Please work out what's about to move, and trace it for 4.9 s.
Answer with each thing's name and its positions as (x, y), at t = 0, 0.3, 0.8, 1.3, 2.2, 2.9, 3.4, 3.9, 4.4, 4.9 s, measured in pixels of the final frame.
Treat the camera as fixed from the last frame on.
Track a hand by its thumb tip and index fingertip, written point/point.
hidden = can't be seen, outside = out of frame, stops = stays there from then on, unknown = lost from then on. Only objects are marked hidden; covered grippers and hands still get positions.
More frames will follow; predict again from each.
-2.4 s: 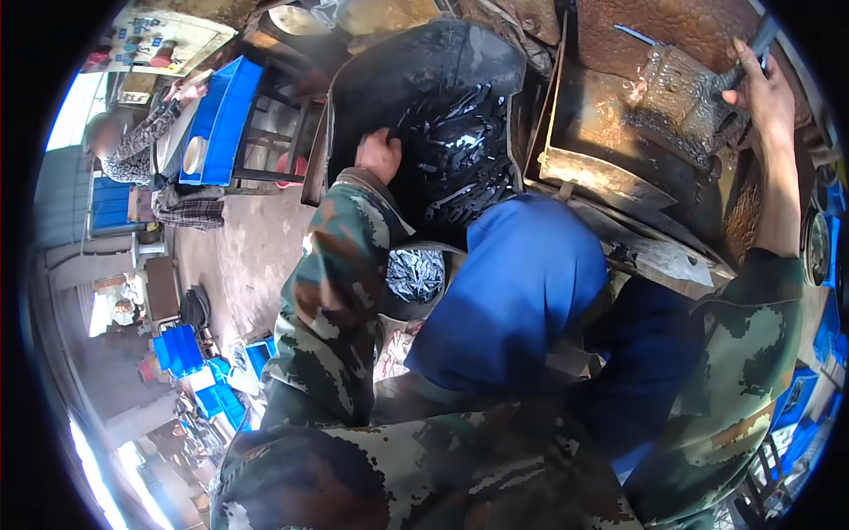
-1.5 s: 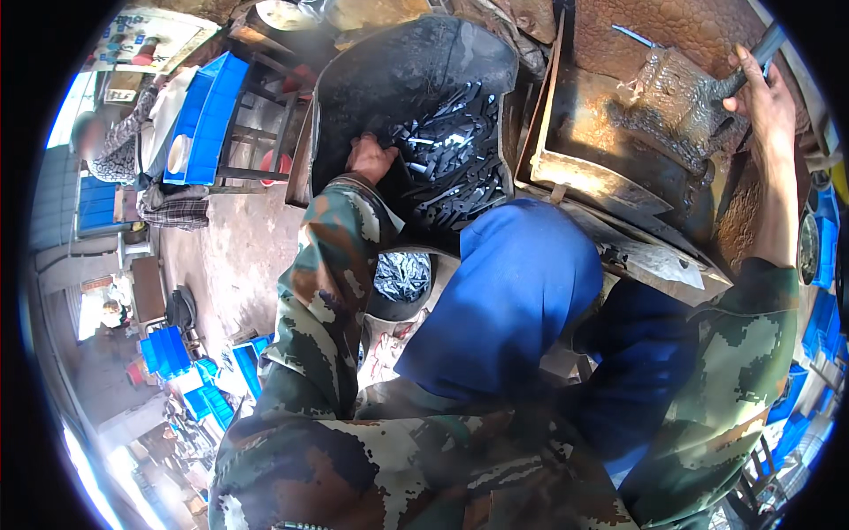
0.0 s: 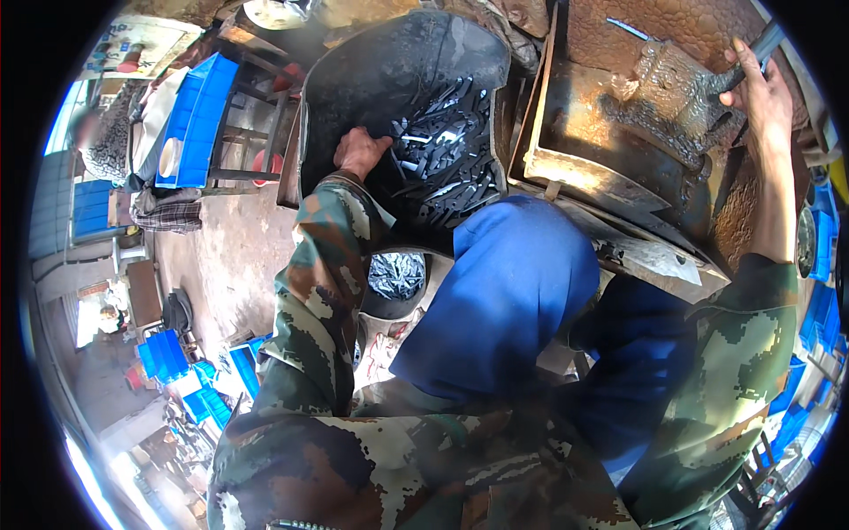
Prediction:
bunch of flat curved metal blanks: hidden (367, 120) (422, 133) (440, 145) (412, 113) (398, 116) (463, 74) (477, 76) (476, 86) (423, 69)
left hand: (389, 141)/(366, 135) (380, 139)/(358, 131) (430, 146)/(417, 127) (449, 163)/(442, 149) (413, 122)/(408, 113) (405, 124)/(403, 124) (464, 87)/(458, 75) (473, 92)/(467, 71) (475, 102)/(471, 84) (438, 71)/(436, 67)

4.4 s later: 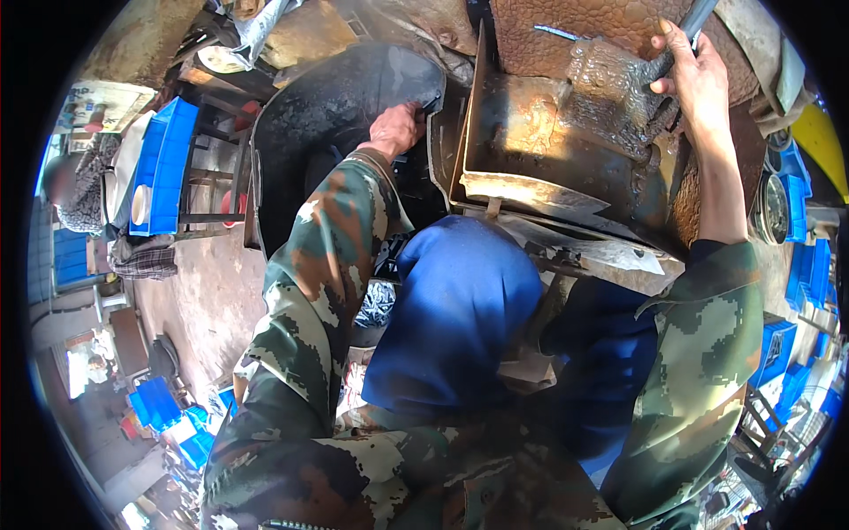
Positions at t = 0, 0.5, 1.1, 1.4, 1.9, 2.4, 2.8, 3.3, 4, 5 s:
rusty hinged grinding jig with steel handle: (643, 74) (641, 76) (642, 74) (640, 75) (642, 76) (640, 73) (638, 72) (630, 85) (662, 116) (656, 130)
bunch of flat curved metal blanks: (422, 111) (366, 103) (353, 147) (376, 166) (362, 165) (336, 126) (414, 36) (630, 19) (656, 53) (657, 58)
left hand: (422, 127)/(417, 110) (379, 104)/(378, 99) (359, 159)/(363, 152) (378, 176)/(380, 165) (363, 166)/(364, 170) (320, 141)/(331, 137) (405, 67)/(434, 42) outside (659, 89)/(675, 81) (655, 88)/(671, 90)
right hand: (666, 24)/(665, 29) (669, 24)/(669, 37) (662, 22)/(662, 29) (667, 21)/(668, 36) (664, 22)/(662, 28) (660, 20)/(661, 28) (655, 19)/(655, 32) (645, 17)/(647, 32) (663, 23)/(667, 34) (663, 23)/(663, 39)

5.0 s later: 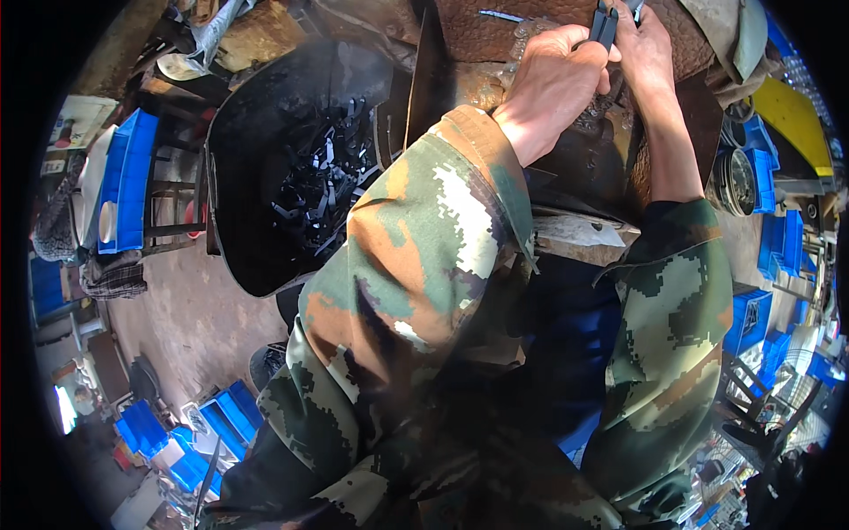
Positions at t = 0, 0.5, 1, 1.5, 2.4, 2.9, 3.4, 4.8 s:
bunch of flat curved metal blanks: (602, 29) (606, 34) (591, 21) (613, 40) (617, 41) (623, 49) stops
left hand: (601, 58)/(618, 59) (606, 60)/(621, 63) (589, 42)/(603, 46) (595, 51)/(587, 31) (607, 63)/(601, 69) (610, 75)/(601, 79) stops

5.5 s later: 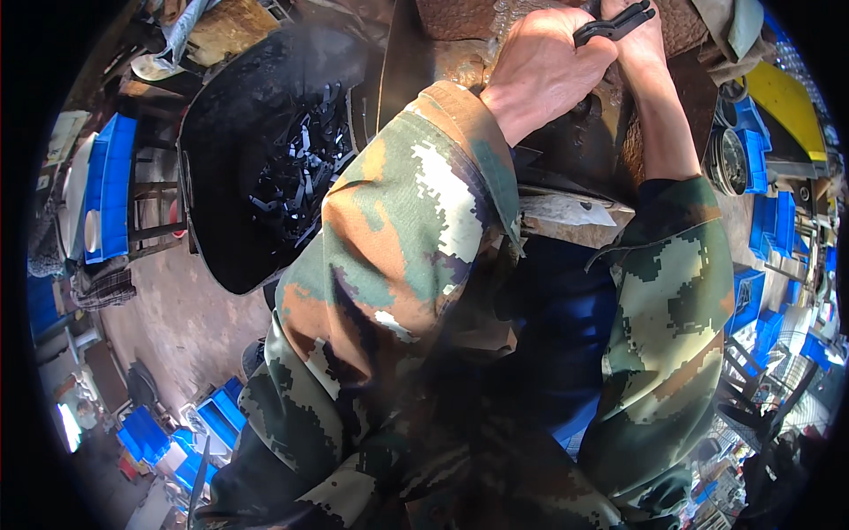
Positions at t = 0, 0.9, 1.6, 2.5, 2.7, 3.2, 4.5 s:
rusty hinged grinding jig with steel handle: (605, 90) (591, 84) (606, 98) (594, 68) (590, 60) (563, 177) (570, 185)
bunch of flat curved metal blanks: (616, 25) (601, 16) (619, 29) outside outside (549, 50) (648, 95)
left hand: (602, 40)/(596, 42) (591, 41)/(578, 38) (612, 47)/(601, 49) outside/(603, 18) outside/(576, 4) (538, 59)/(525, 53) (504, 67)/(507, 75)
right hand: outside outside outside outside (588, 40)/(596, 43) (570, 210)/(546, 184) (640, 77)/(626, 77)

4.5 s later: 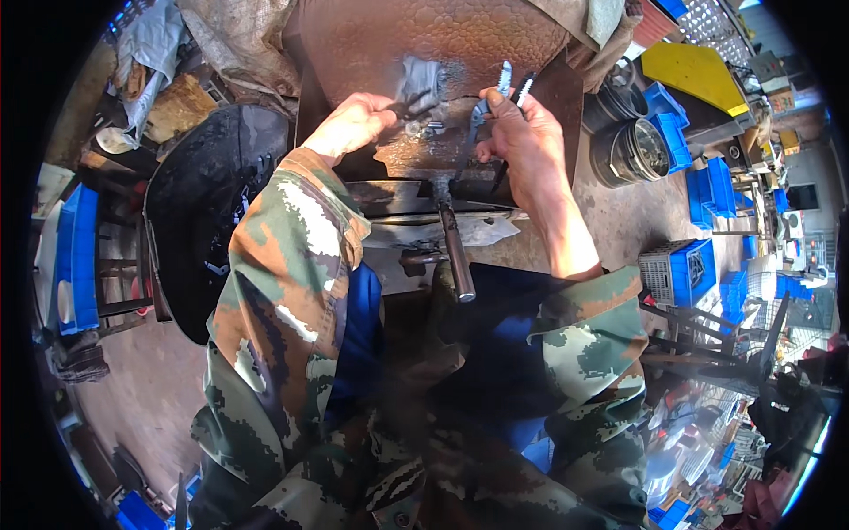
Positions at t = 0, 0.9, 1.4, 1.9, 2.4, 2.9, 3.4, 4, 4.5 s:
rusty hinged grinding jig with steel handle: (442, 192) (442, 192) (422, 200) (441, 120) (457, 54) (407, 80) (433, 67) stops
bunch of flat curved metal blanks: (501, 106) (525, 113) (532, 103) (540, 91) (523, 7) (480, 13) (511, 6) stops
dark flat metal blank: (414, 101) (392, 84) (392, 68) (404, 33) (413, 39) (261, 130) (225, 185) hidden hidden
left hand: (395, 118)/(401, 124) (379, 100)/(381, 100) (378, 85)/(373, 87) (402, 53)/(395, 50) (411, 50)/(415, 59) (257, 128)/(270, 121) (228, 185)/(224, 177) (241, 197)/(234, 187) (241, 200)/(238, 195)
right hand: (489, 93)/(482, 97) (507, 99)/(498, 113) (472, 244)/(446, 225) (491, 93)/(506, 82) (481, 8)/(491, 14) (440, 16)/(449, 19) (470, 9)/(475, 15) (476, 8)/(483, 10) (472, 8)/(481, 11)

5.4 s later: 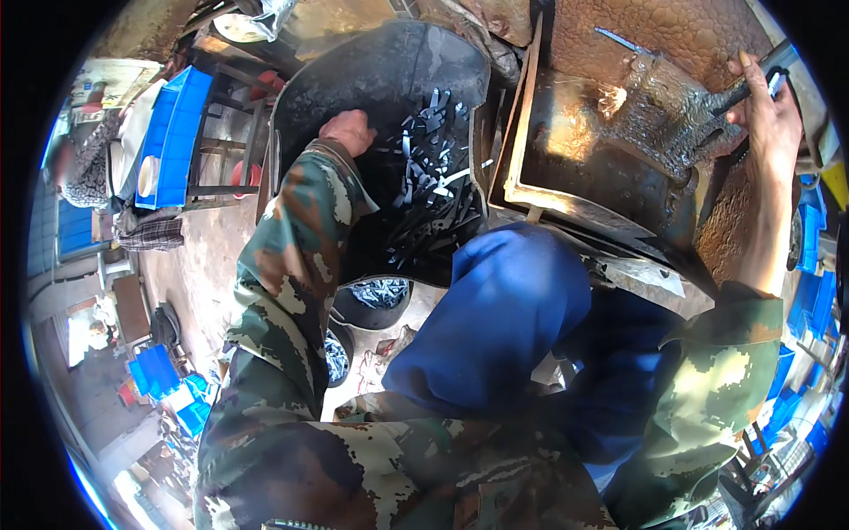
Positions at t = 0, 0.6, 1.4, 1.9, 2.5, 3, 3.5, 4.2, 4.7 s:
rusty hinged grinding jig with steel handle: (698, 111) (697, 110) (699, 111) (698, 110) (697, 110) (697, 105) (695, 106) (707, 134) hidden
small bunch of dark metal blanks: hidden (365, 93) (385, 192) (364, 173) (354, 149) (356, 184) (378, 186) (490, 147) hidden
left hand: (373, 133)/(361, 125) (362, 104)/(354, 94) (395, 204)/(400, 182) (361, 189)/(362, 171) (364, 155)/(367, 149) (355, 196)/(353, 191) (367, 201)/(359, 193) (461, 155)/(487, 150) unknown

